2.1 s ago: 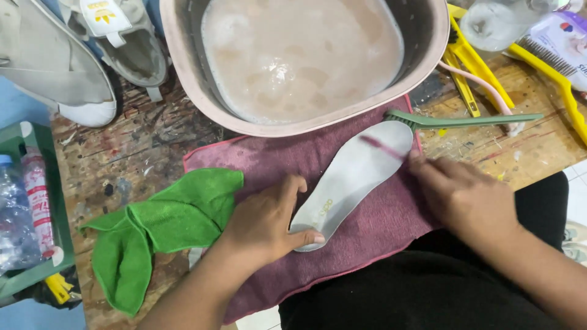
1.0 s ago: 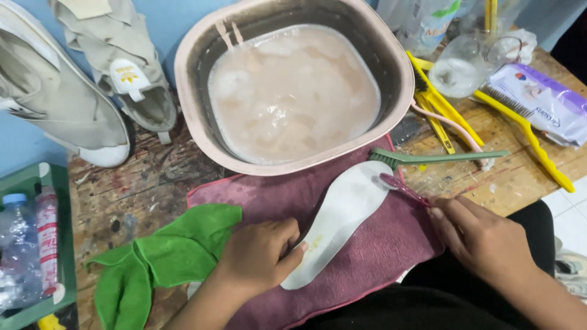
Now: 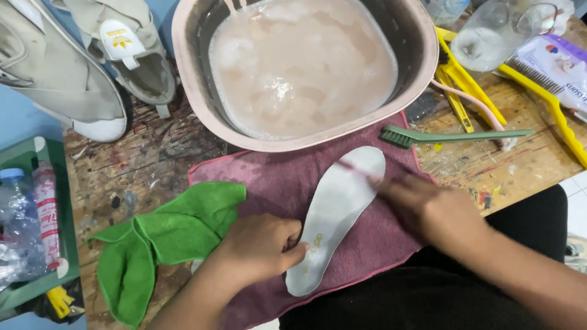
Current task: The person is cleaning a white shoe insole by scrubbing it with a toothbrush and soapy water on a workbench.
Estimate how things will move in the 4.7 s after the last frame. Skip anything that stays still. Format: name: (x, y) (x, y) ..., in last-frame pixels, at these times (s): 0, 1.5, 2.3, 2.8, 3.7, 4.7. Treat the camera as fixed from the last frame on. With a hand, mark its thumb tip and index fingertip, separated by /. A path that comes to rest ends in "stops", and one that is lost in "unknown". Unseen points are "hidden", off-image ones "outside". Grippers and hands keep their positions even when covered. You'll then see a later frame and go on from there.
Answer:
white shoe insole: (334, 216) (335, 217) (340, 192) (342, 197) (336, 189) (375, 196)
dark pink toothbrush: (378, 182) (372, 208) (419, 170) (440, 183) (473, 156) (457, 153)
green microfiber cloth: (160, 240) (160, 240) (160, 240) (188, 230) (374, 196) (291, 264)
left hand: (304, 250)/(285, 252) (302, 247)/(283, 248) (282, 207)/(269, 196) (181, 254)/(161, 248) (422, 194)/(397, 154) (272, 319)/(275, 275)
right hand: (396, 215)/(368, 189) (390, 226)/(369, 204) (441, 175)/(413, 165) (460, 184)/(434, 176) (494, 168)/(472, 152) (476, 158)/(454, 142)

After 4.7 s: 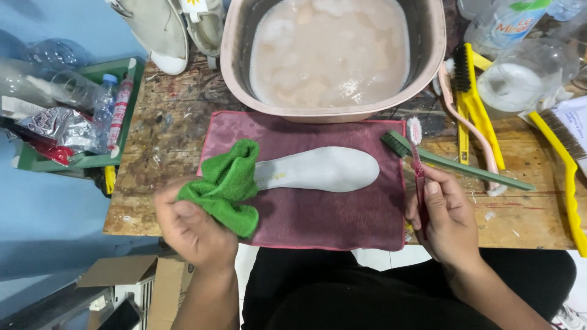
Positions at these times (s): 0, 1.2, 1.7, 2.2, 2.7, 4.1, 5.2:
white shoe insole: (310, 170) (281, 171) (237, 189) (319, 183) stops
dark pink toothbrush: (419, 172) (416, 176) (405, 195) (450, 190) (446, 182) (356, 156) (381, 244)
green microfiber cloth: (225, 188) (340, 185) (204, 160) (294, 184) (289, 200) hidden (202, 162)
left hand: (190, 208)/(213, 191) (350, 177)/(350, 167) (193, 156)/(189, 156) (257, 197)/(275, 191) (293, 190)/(279, 157) unknown
right hand: (434, 183)/(421, 162) (419, 182)/(403, 183) (411, 210)/(409, 201) (456, 202)/(445, 202) (451, 195)/(438, 197) (349, 166)/(362, 166) (387, 249)/(385, 240)

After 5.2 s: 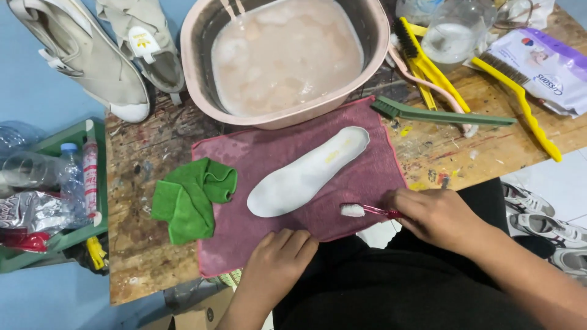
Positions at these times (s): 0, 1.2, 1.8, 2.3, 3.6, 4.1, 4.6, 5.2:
white shoe insole: (307, 174) (323, 185) (322, 175) (325, 178) (320, 184) (326, 187) (325, 186) (321, 187)
dark pink toothbrush: (387, 213) (353, 49) (360, 133) (343, 191) (332, 179) (348, 142) (320, 178) (339, 163)
left hand: (296, 245)/(308, 247) (294, 215)/(296, 176) (300, 238)/(308, 208) (308, 256)/(321, 200) (296, 227)/(293, 218) (298, 222)/(299, 195) (299, 216)/(299, 195) (299, 211)/(294, 182)
right hand: (395, 215)/(390, 207) (365, 47)/(372, 49) (373, 133)/(369, 125) (362, 196)/(348, 185) (344, 183)/(342, 170) (348, 160)/(354, 159) (335, 186)/(325, 167) (348, 172)/(341, 155)

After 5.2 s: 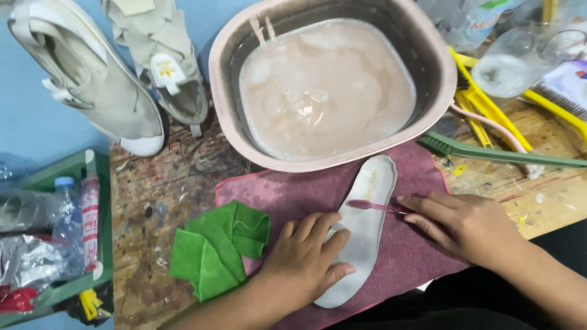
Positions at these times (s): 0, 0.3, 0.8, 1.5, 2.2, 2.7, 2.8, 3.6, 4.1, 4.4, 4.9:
white shoe insole: (360, 229) (361, 224) (365, 211) (369, 194) (360, 211) (351, 232) stops
dark pink toothbrush: (396, 211) (387, 204) (378, 188) (389, 179) (386, 166) (414, 185) (417, 183) (410, 223) (400, 240) (412, 184) (378, 206)
right hand: (408, 223)/(398, 202) (398, 215)/(390, 197) (385, 194)/(373, 179) (402, 171)/(392, 176) (394, 170)/(390, 164) (436, 211)/(423, 188) (437, 212)/(428, 176) (434, 259)/(411, 234) (431, 263)/(408, 232) (424, 205)/(418, 185) (407, 227)/(391, 198)

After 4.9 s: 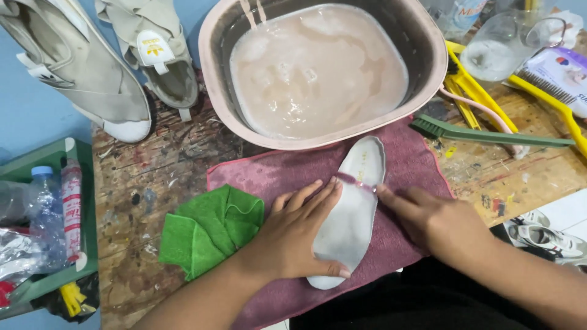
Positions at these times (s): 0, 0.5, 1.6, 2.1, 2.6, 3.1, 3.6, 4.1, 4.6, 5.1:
dark pink toothbrush: (374, 189) (405, 160) (386, 187) (398, 160) (406, 169) (396, 197) (395, 177) (387, 195) (365, 227) (400, 205)
left hand: (348, 279)/(340, 189) (347, 277)/(333, 186) (348, 280)/(333, 188) (347, 278)/(332, 188) (347, 279)/(332, 188) (346, 280)/(332, 189) (348, 279)/(333, 189) (352, 282)/(327, 184) (352, 283)/(325, 182) (352, 285)/(343, 195)
right hand: (403, 209)/(388, 180) (414, 190)/(406, 166) (413, 207)/(397, 179) (411, 183)/(398, 161) (416, 203)/(405, 180) (424, 222)/(404, 191) (413, 214)/(395, 190) (409, 224)/(387, 196) (399, 254)/(371, 228) (423, 238)/(400, 207)

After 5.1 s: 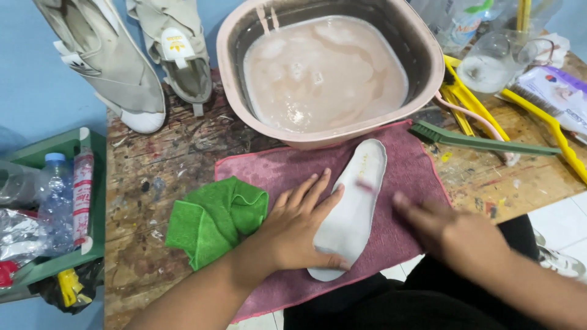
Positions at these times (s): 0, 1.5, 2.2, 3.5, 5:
white shoe insole: (351, 211) (350, 206) (347, 201) (347, 201) (360, 195)
dark pink toothbrush: (396, 199) (402, 170) (432, 188) (444, 180) (455, 181)
green microfiber cloth: (216, 220) (216, 220) (216, 220) (221, 214) (311, 212)
left hand: (348, 268)/(343, 185) (347, 266)/(334, 174) (341, 187)/(337, 173) (218, 210)/(205, 214) (346, 238)/(352, 199)
right hand: (417, 231)/(397, 200) (414, 199)/(403, 176) (448, 202)/(427, 187) (457, 195)/(443, 171) (470, 196)/(458, 177)

